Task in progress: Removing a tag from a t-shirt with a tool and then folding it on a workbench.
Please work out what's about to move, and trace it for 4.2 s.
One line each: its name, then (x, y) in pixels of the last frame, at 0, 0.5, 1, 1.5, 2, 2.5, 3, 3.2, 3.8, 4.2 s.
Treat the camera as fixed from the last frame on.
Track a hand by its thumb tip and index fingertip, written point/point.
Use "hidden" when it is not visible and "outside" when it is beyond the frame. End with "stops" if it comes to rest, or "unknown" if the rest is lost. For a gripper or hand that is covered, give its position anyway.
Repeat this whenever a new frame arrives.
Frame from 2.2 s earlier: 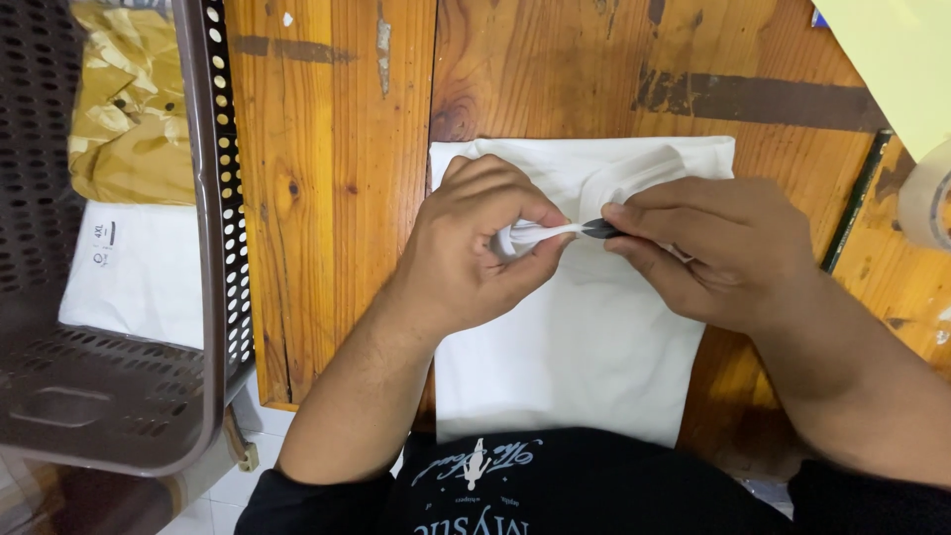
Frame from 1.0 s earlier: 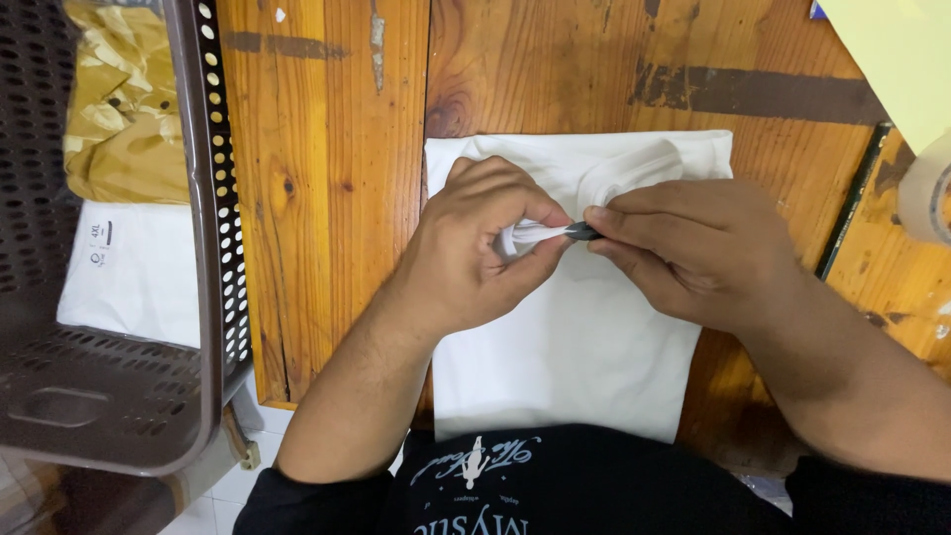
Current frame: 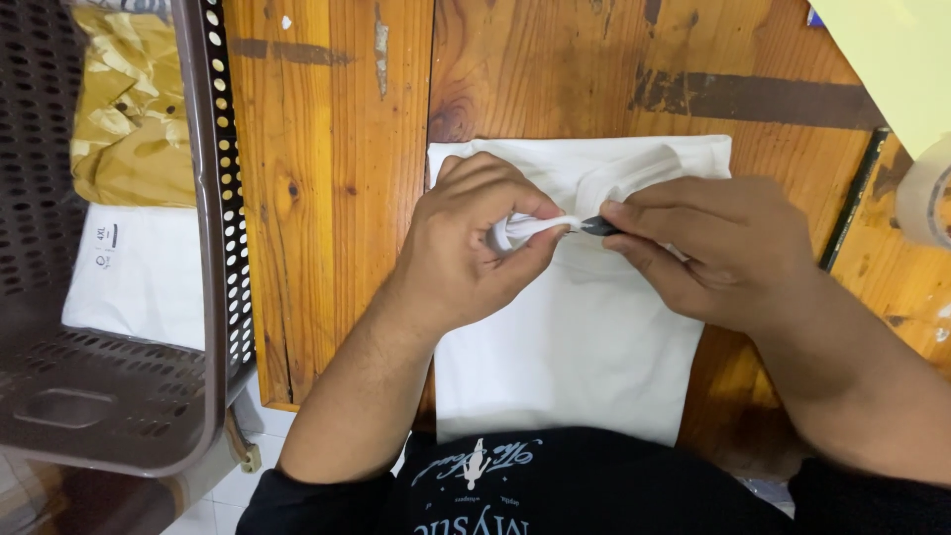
black and silver thread snips: (602, 226) (593, 230) (593, 232) (594, 233) (592, 236) stops
left hand: (562, 227)/(549, 218) (569, 235)/(556, 225) (565, 236)/(559, 228) (572, 236)/(562, 227) (570, 238)/(564, 230) stops
right hand: (604, 239)/(612, 212) (596, 241)/(607, 218) (594, 248)/(602, 216) (603, 241)/(604, 221) (599, 238)/(607, 230) stops

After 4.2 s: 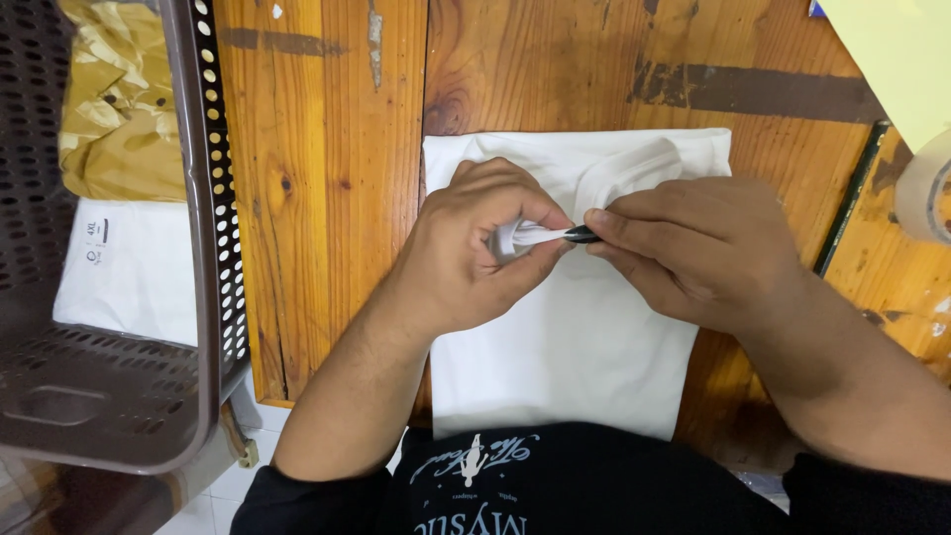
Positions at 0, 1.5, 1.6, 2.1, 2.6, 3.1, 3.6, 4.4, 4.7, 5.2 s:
black and silver thread snips: (584, 235) (585, 238) (585, 236) (582, 234) (574, 237) (576, 237) (574, 240) (576, 241) (577, 242) (797, 141)
left hand: (570, 241)/(561, 228) (565, 239)/(556, 232) (566, 240)/(556, 231) (566, 242)/(557, 231) (561, 245)/(562, 232) (566, 244)/(558, 234) (565, 247)/(561, 238) (567, 248)/(563, 239) (569, 250)/(565, 241) (517, 236)/(556, 219)
right hand: (589, 244)/(599, 224) (586, 250)/(598, 228) (589, 249)/(598, 228) (585, 246)/(597, 224) (579, 242)/(591, 225) (581, 245)/(589, 228) (579, 251)/(587, 230) (581, 252)/(588, 231) (583, 253)/(587, 232) (709, 131)/(759, 61)

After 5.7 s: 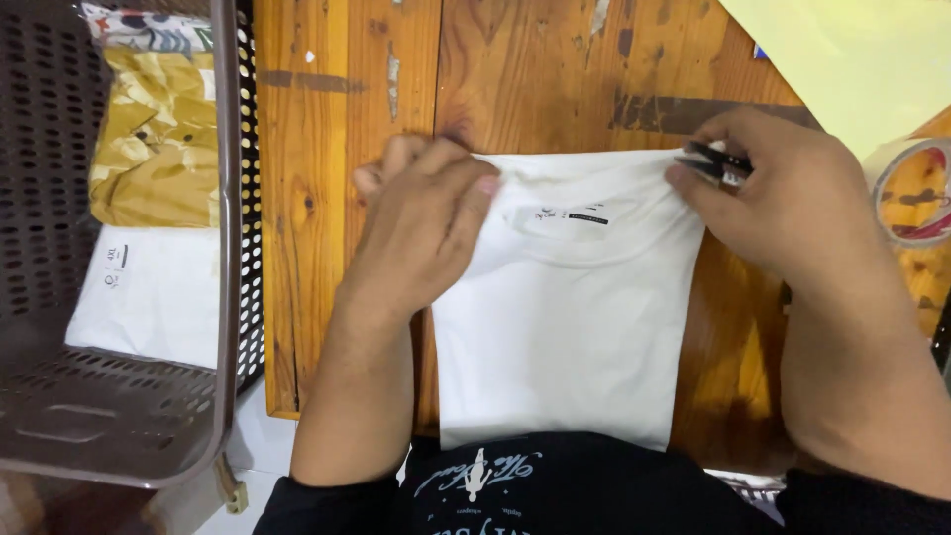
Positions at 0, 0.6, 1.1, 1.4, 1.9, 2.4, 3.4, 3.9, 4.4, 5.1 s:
white t-shirt: (565, 297) (560, 288) (564, 287) (563, 288) (575, 281) (556, 312) (556, 312) (556, 312) (553, 324) (501, 316)
black and silver thread snips: (721, 165) (770, 156) (683, 176) (674, 168) (744, 139) (809, 228) (754, 273) (755, 215) (759, 240) (759, 240)
left hand: (492, 177)/(504, 194) (466, 156)/(461, 160) (519, 170)/(520, 141) (503, 183)/(521, 157) (566, 369)/(601, 314) outside (418, 228)/(417, 210) (403, 221)/(410, 231) (475, 246)/(408, 191) (420, 522)/(434, 441)
right hand: (682, 173)/(700, 143) (715, 148)/(719, 149) (650, 159)/(662, 137) (636, 170)/(658, 127) (686, 136)/(727, 74) (757, 207)/(811, 151) (724, 273)/(779, 229) (735, 218)/(796, 186) (630, 292)/(714, 232) (414, 481)/(389, 362)

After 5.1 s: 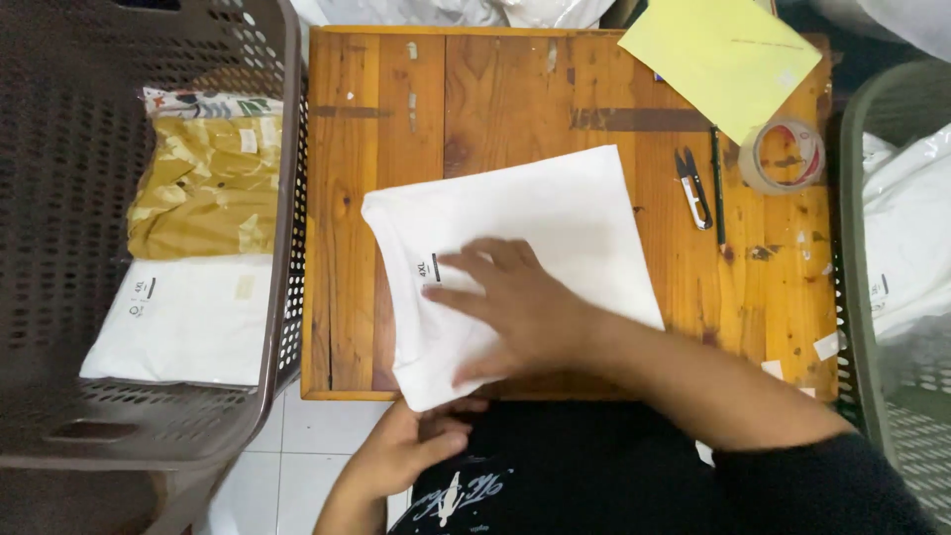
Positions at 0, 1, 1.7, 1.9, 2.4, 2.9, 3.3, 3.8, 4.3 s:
left hand: (465, 438)/(467, 378) (440, 375)/(398, 312) (434, 373)/(451, 351) (417, 396)/(441, 350) (448, 330)/(422, 278) (433, 307)/(438, 298) (448, 315)/(444, 309) (453, 257)/(450, 255) (481, 276)/(436, 190)
right hand: (460, 385)/(429, 293) (584, 359)/(547, 331) (624, 355)/(588, 338) (634, 357)/(588, 345) (630, 240)/(620, 246) (603, 298)/(610, 266) (596, 284)/(611, 240) (545, 326)/(593, 212) (573, 220)/(632, 128)

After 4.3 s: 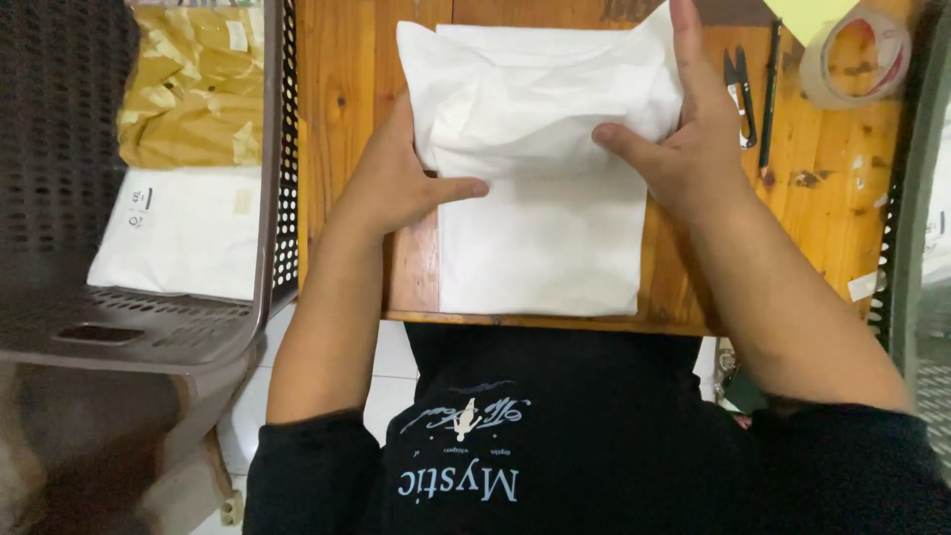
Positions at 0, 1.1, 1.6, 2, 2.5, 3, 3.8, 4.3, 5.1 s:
white t-shirt: (541, 166) (550, 78) (551, 117) (549, 186) (549, 277) (551, 229) (553, 114) (543, 148) (550, 168)
left hand: (487, 189)/(440, 87) (469, 71)/(456, 45) (458, 91)/(459, 77) (451, 183)/(455, 175) (463, 442)/(464, 434) (478, 233)/(455, 229) outside (509, 182)/(500, 147) (452, 260)/(485, 270)
right hand: (596, 125)/(680, 2) (609, 58)/(639, 1) (638, 105)/(653, 85) (656, 161)/(670, 146) (653, 433)/(638, 427) (631, 217)/(658, 180) outside (593, 99)/(590, 69) (618, 92)/(663, 28)

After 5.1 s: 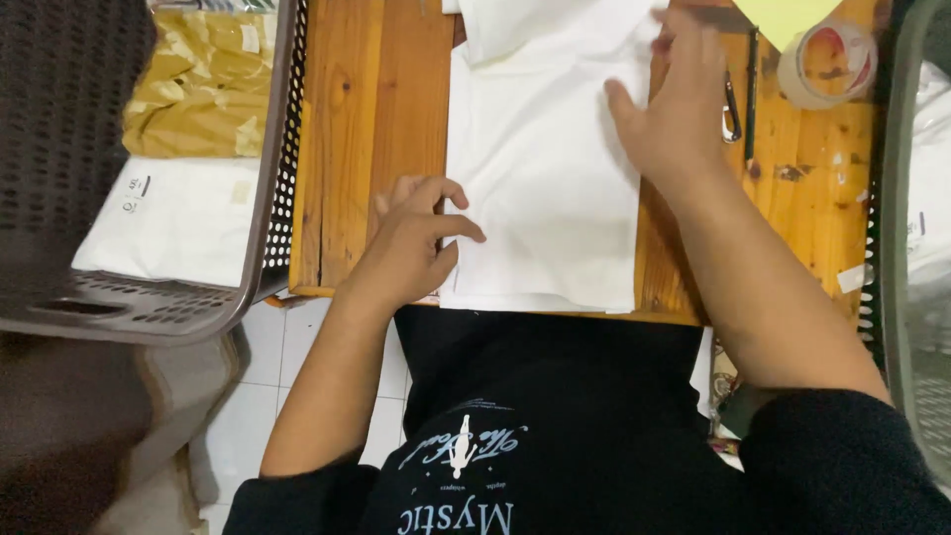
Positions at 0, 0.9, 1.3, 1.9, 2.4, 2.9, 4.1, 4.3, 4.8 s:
white t-shirt: (547, 149) (540, 211) (531, 214) (554, 205) (586, 200) (596, 200) (560, 224) (557, 171) (554, 76)
left hand: (449, 240)/(482, 250) (478, 273)/(482, 263) (472, 292)/(486, 272) (542, 286)/(548, 264) (622, 292)/(592, 274) (633, 278)/(609, 297) (493, 208)/(488, 159) (529, 184)/(514, 96) (512, 35)/outside
right hand: (612, 81)/(653, 17) (649, 271)/(634, 254) (544, 300)/(552, 254) (661, 215)/(697, 163) (813, 180)/(855, 151) (769, 245)/(801, 212) (633, 213)/(658, 162) (575, 201)/(626, 80) (577, 59)/outside

